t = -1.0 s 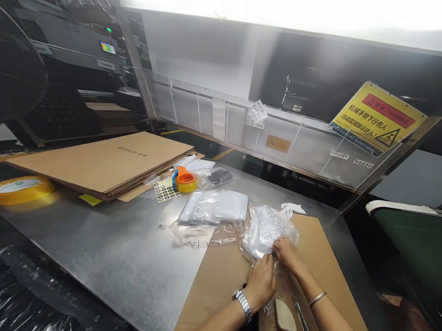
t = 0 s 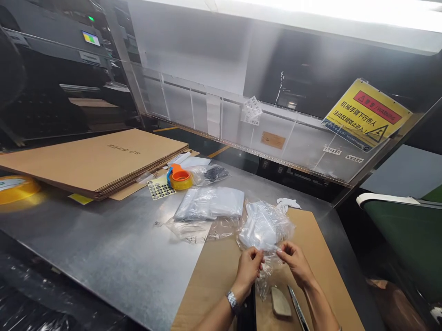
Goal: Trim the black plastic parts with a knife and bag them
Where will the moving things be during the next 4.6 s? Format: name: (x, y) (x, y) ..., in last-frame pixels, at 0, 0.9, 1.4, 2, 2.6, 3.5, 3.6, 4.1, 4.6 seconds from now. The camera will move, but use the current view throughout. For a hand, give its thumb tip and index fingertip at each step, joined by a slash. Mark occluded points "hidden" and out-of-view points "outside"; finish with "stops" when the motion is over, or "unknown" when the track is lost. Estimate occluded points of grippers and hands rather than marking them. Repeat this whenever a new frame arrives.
black plastic Bosch housing: (247, 311) (249, 313) outside outside outside outside outside outside (230, 320)
small clear plastic bag: (268, 248) (214, 292) (214, 300) (213, 298) (214, 297) (219, 293) (220, 293) (209, 302) (218, 301)
left hand: (264, 250)/(265, 261) (207, 304)/(213, 301) (213, 310)/(217, 311) (214, 309)/(218, 311) (214, 311)/(218, 310) (217, 309)/(223, 307) (216, 311)/(223, 307) (212, 315)/(219, 306) (219, 329)/(229, 314)
right hand: (275, 251)/(280, 257) (252, 318)/outside outside outside outside outside outside outside unknown

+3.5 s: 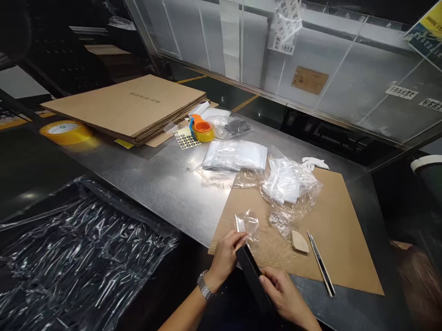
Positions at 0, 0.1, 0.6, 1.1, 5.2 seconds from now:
black plastic Bosch housing: (253, 277) (253, 274) (256, 255) (257, 246) hidden
small clear plastic bag: (247, 227) (248, 227) (238, 231) (246, 232) hidden
left hand: (246, 237)/(250, 237) (245, 238)/(250, 237) (241, 240)/(247, 235) (249, 250)/(256, 242) (289, 234)/(281, 213)
right hand: (260, 276)/(264, 292) (259, 272)/(265, 287) (266, 257)/(263, 266) unknown

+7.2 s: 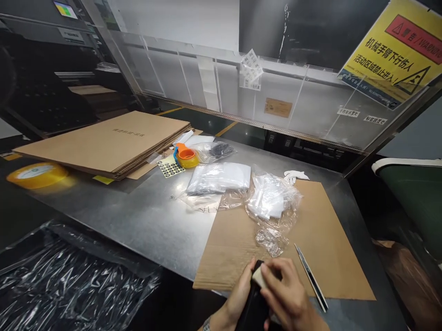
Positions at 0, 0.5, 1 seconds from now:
black plastic housing: (254, 303) (255, 278) (240, 279)
beige wedge-shaped block: (260, 276) (246, 307) (268, 284)
left hand: (257, 256)/(274, 288) (255, 253)/(261, 250) (238, 253)/(245, 256)
right hand: (265, 296)/(255, 273) (251, 313)/(243, 295) (275, 299)/(271, 284)

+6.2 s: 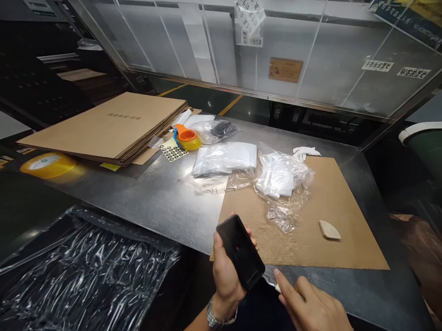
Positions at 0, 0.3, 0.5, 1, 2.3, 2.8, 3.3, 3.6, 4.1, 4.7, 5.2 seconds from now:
black plastic housing: (240, 251) (242, 250) (244, 250) (248, 251) (275, 273) (280, 296) (268, 269) (277, 282) (274, 278) (270, 240) (273, 243)
slim utility knife: (278, 289) (281, 286) (283, 284) (285, 283) (289, 278) (315, 260) (295, 272) (311, 260) (315, 231) (323, 240) (330, 247)
left hand: (219, 231)/(233, 214) (222, 229)/(235, 215) (224, 227)/(239, 216) (232, 225)/(245, 215) (270, 240)/(282, 255) (274, 250)/(297, 288) (255, 237)/(267, 236) (267, 244)/(278, 252) (268, 240)/(290, 269) (267, 224)/(263, 211) (281, 208)/(286, 196)
right hand: (286, 296)/(276, 273) (287, 291)/(278, 270) (288, 289)/(279, 269) (290, 292)/(282, 280) (271, 281)/(283, 291) (286, 250)/(296, 270) (275, 288)/(274, 272) (283, 256)/(283, 246) (300, 230)/(300, 236) (291, 200)/(288, 196) (282, 189)/(284, 185)

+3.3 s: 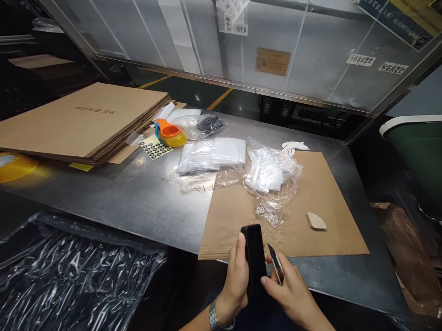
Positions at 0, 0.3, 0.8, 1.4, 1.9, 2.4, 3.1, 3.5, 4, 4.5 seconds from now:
black plastic housing: (254, 264) (263, 275) (260, 272) (258, 234) (260, 238) stops
slim utility knife: (276, 266) (288, 253) (298, 225) (304, 230) (309, 236) stops
left hand: (241, 233)/(255, 231) (254, 239)/(266, 246) (256, 235)/(277, 262) (256, 219)/(252, 207) (269, 203)/(274, 190) (280, 190)/(282, 187) (279, 187)/(277, 188) (277, 183)/(276, 186) (282, 189)/(280, 184) (272, 191)/(273, 195)
right hand: (262, 281)/(262, 265) (270, 249)/(271, 240) (288, 223)/(288, 229) (279, 195)/(277, 191) (271, 184)/(273, 180) (283, 180)/(283, 182) (285, 181)/(284, 180) (279, 185)/(277, 186) (285, 179)/(284, 179) (285, 186)/(285, 192)

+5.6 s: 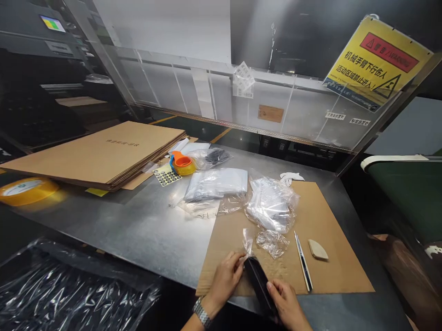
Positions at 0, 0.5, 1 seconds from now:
black plastic housing: (261, 288) (260, 280) (270, 282)
small clear plastic bag: (247, 246) (247, 250) (270, 270)
left hand: (242, 261)/(248, 257) (251, 275)/(258, 271) (260, 271)/(268, 267)
right hand: (266, 281)/(266, 300) (267, 276)/(264, 269) (276, 265)/(277, 281)

